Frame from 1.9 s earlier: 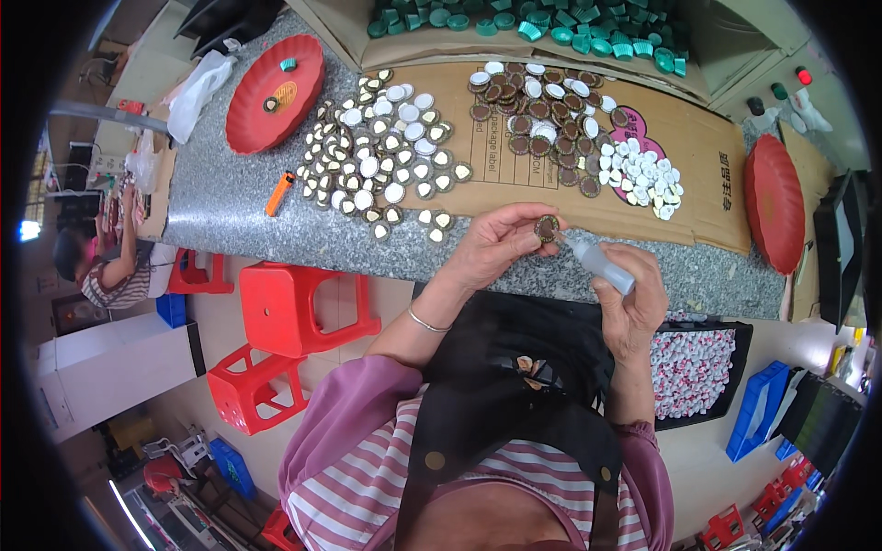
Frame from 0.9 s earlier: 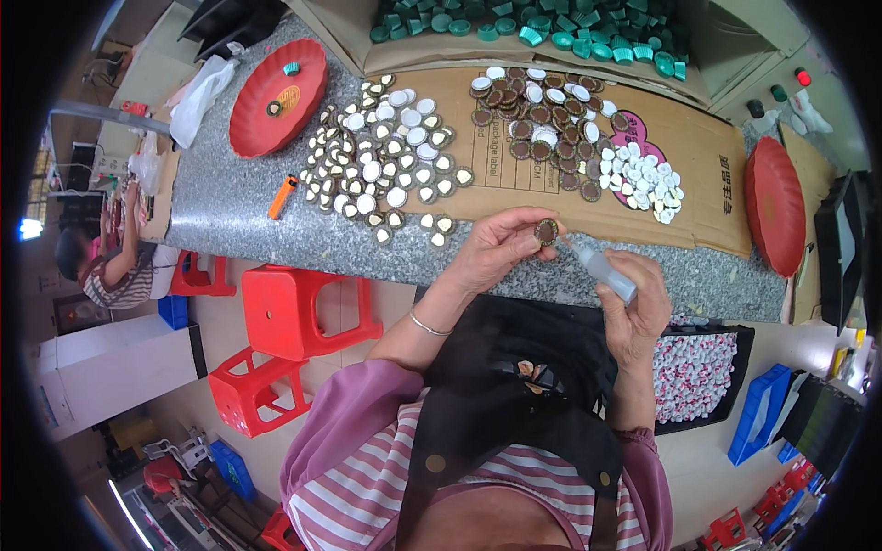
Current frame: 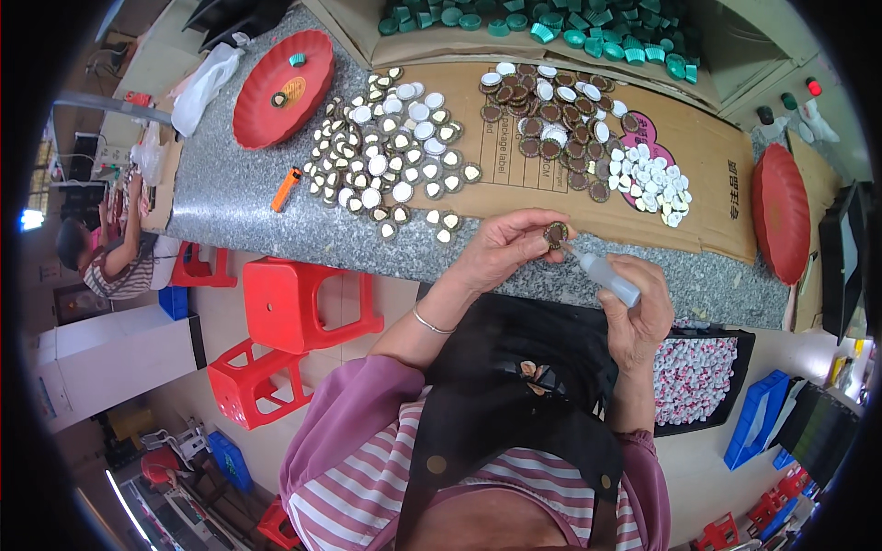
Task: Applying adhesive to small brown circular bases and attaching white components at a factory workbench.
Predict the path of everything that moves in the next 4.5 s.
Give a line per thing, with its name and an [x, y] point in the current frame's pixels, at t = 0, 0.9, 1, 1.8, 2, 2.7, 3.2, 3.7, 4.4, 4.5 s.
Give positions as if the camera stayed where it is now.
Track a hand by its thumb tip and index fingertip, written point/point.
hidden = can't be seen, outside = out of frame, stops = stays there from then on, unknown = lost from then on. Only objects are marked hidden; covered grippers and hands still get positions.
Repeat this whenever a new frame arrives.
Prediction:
small translucent glue bottle: [674, 283] [735, 286] stops
small white and gold piece: hidden hidden hidden hidden [671, 208] [610, 216] [610, 227] [573, 239] [568, 241] [566, 240]
left hand: [543, 241]/[562, 218] [533, 233]/[551, 207] [533, 232]/[551, 206] [539, 240]/[557, 214] [539, 240]/[560, 214] [541, 246]/[561, 220] [549, 247]/[565, 215] [551, 252]/[564, 218] stops

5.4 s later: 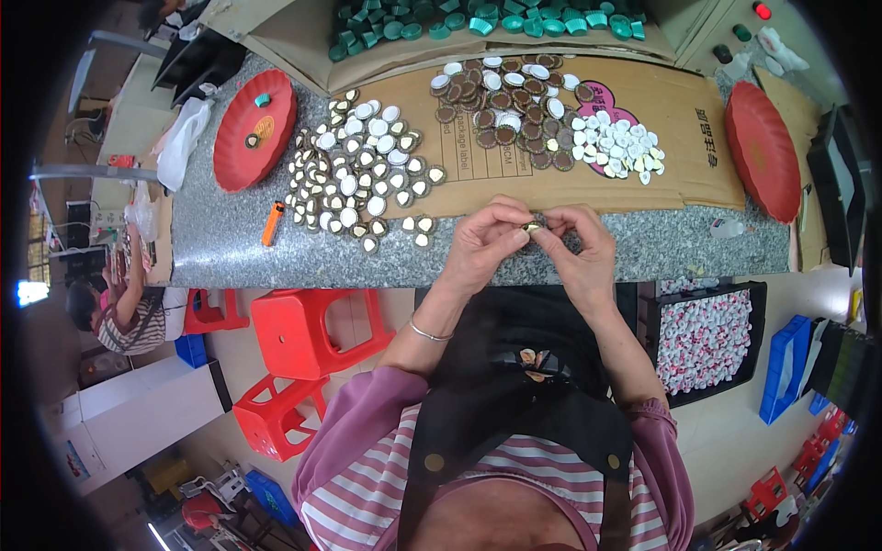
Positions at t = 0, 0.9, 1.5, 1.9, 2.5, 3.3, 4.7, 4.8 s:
small white and gold piece: [532, 227] [541, 225] [552, 227] [535, 224] [531, 229] [533, 232] [529, 214] [531, 227]
left hand: [523, 236]/[531, 214] [532, 229]/[542, 213] [528, 229]/[540, 217] [519, 229]/[530, 217] [519, 231]/[522, 220] [519, 239]/[528, 225] [524, 233]/[526, 222] [524, 249]/[529, 237]
right hand: [540, 232]/[546, 220] [542, 231]/[547, 221] [549, 230]/[549, 222] [542, 228]/[539, 217] [533, 233]/[534, 223] [536, 234]/[536, 230] [559, 219]/[556, 199] [558, 223]/[555, 204]

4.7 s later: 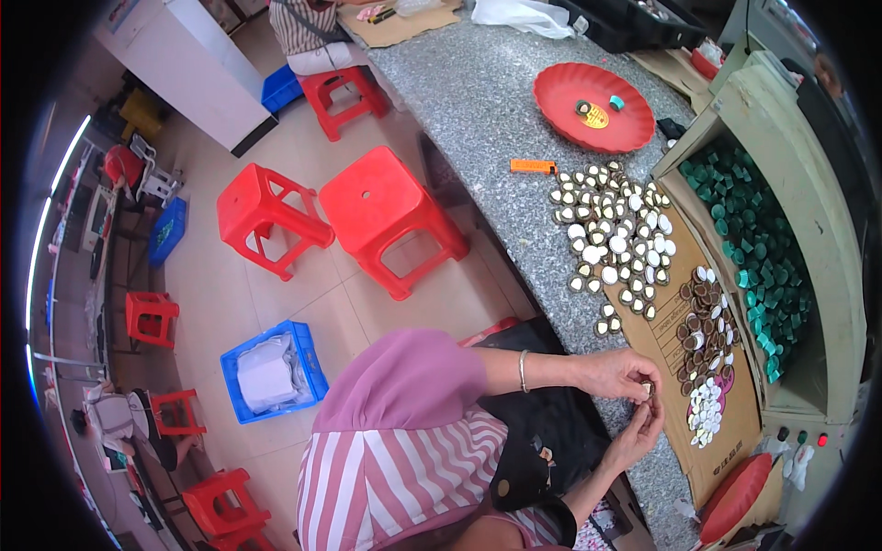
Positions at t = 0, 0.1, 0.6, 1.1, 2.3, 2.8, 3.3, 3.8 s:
small translucent glue bottle: [686, 510] [686, 510] [686, 510] [686, 510] [673, 427] [675, 418] [681, 413] [682, 452]
brown circular base: [648, 388] [642, 395] [633, 331] hidden hidden hidden hidden hidden
left hand: [643, 397]/[650, 393] [637, 405]/[647, 403] [626, 329]/[635, 327] [640, 239]/[656, 230] [664, 383]/[668, 380] [643, 402]/[667, 391] [645, 393]/[668, 378] [645, 388]/[667, 371]
right hand: [647, 408]/[656, 396] [645, 409]/[652, 398] [637, 409]/[643, 404] [635, 513]/[639, 530] [662, 409]/[673, 405] [662, 403]/[671, 401] [667, 410]/[684, 393] [662, 450]/[684, 452]

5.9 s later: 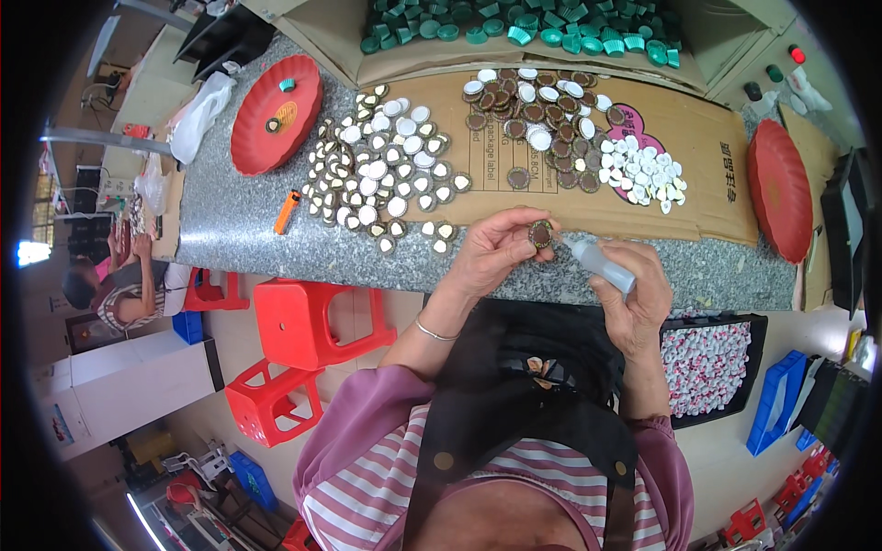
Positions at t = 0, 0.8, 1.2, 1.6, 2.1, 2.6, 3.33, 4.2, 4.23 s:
small translucent glue bottle: hidden [604, 269] [604, 271] [604, 272] [604, 274] [607, 272] [736, 261] stops

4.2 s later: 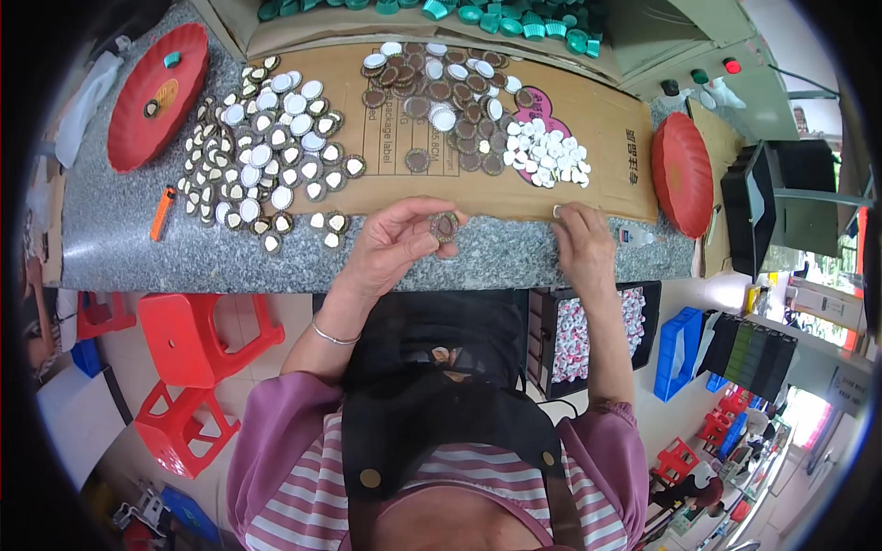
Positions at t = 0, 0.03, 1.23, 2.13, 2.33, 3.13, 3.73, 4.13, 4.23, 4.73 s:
small white and gold piece: [557, 211] [556, 210] [479, 219] [461, 223] [461, 225] [460, 230] [447, 223] [450, 223] stops
left hand: [431, 240]/[448, 204] [432, 239]/[448, 203] [449, 236]/[454, 203] [452, 242]/[459, 206] [454, 243]/[461, 209] [452, 247]/[462, 214] [436, 228]/[442, 209] [441, 231]/[442, 216] [443, 232]/[444, 217] [445, 236]/[445, 225]
right hand: [563, 226]/[565, 209] [563, 225]/[565, 209] [484, 224]/[484, 212] [469, 224]/[466, 216] [468, 225]/[467, 219] [463, 230]/[469, 229] [453, 233]/[462, 220] [456, 233]/[461, 221] [458, 233]/[464, 223] [455, 237]/[462, 231]

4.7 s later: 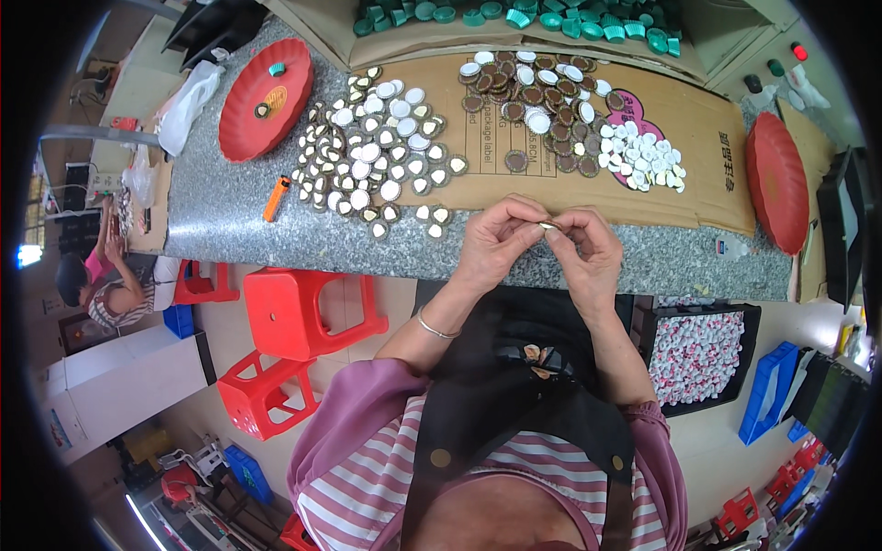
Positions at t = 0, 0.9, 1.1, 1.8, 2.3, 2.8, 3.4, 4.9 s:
brown circular base: [547, 225] [542, 196] [525, 201] [536, 233] [541, 235] [530, 216] hidden [518, 216]
small white and gold piece: [547, 226] [543, 198] [526, 203] [536, 233] hidden hidden hidden hidden
left hand: [540, 232]/[541, 221] [535, 202]/[540, 194] [520, 207]/[527, 194] [526, 243]/[533, 227] [531, 240]/[536, 229] [517, 230]/[524, 215] [531, 239]/[533, 219] [508, 226]/[512, 213]
right hand: [550, 233]/[556, 227] [549, 200]/[553, 191] [534, 206]/[536, 196] [543, 245]/[545, 237] [551, 237]/[552, 235] [536, 231]/[536, 223] [557, 239]/[556, 237] [526, 227]/[526, 220]

